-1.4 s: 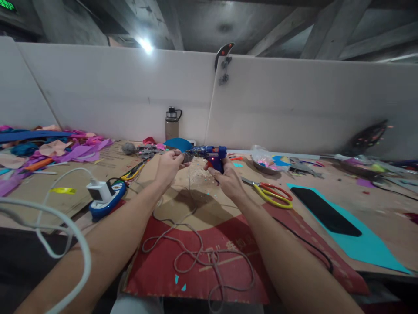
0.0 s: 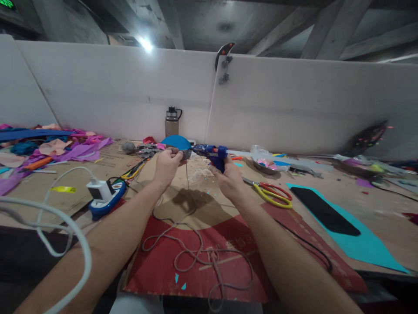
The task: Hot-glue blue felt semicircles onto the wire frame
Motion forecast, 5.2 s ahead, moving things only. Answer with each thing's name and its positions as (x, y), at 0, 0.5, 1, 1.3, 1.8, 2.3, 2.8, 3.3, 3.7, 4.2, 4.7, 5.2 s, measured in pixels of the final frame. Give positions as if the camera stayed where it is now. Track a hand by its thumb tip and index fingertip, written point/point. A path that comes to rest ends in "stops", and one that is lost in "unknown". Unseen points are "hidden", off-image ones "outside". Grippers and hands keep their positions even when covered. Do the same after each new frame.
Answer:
blue felt semicircle on yarn-wrapped wire frame: (178, 144) (176, 144) (186, 147) (185, 148) (190, 149) (191, 150) (194, 151) (205, 154) (210, 155) (208, 156) (206, 153) (188, 141)
blue hot glue gun: (216, 154) (219, 157) (216, 162) (214, 165) (211, 171) stops
left hand: (184, 151)/(182, 154) (183, 150)/(180, 153) (189, 155)/(187, 156) (189, 155)/(187, 157) (195, 157)/(190, 158) (196, 158)/(193, 159) (195, 160)/(198, 159) (205, 167)/(207, 162) (204, 162)/(204, 164) (200, 159)/(196, 160) (194, 154)/(191, 154) (176, 147)/(174, 146)
right hand: (211, 166)/(212, 155) (214, 166)/(215, 162) (202, 162)/(207, 160) (197, 160)/(199, 161) (208, 156)/(205, 157) (209, 156)/(206, 157) (207, 158)/(206, 161) (204, 160)/(203, 164) (206, 161)/(203, 161) (208, 161)/(207, 162) (205, 162)/(204, 165) (217, 161)/(220, 167)

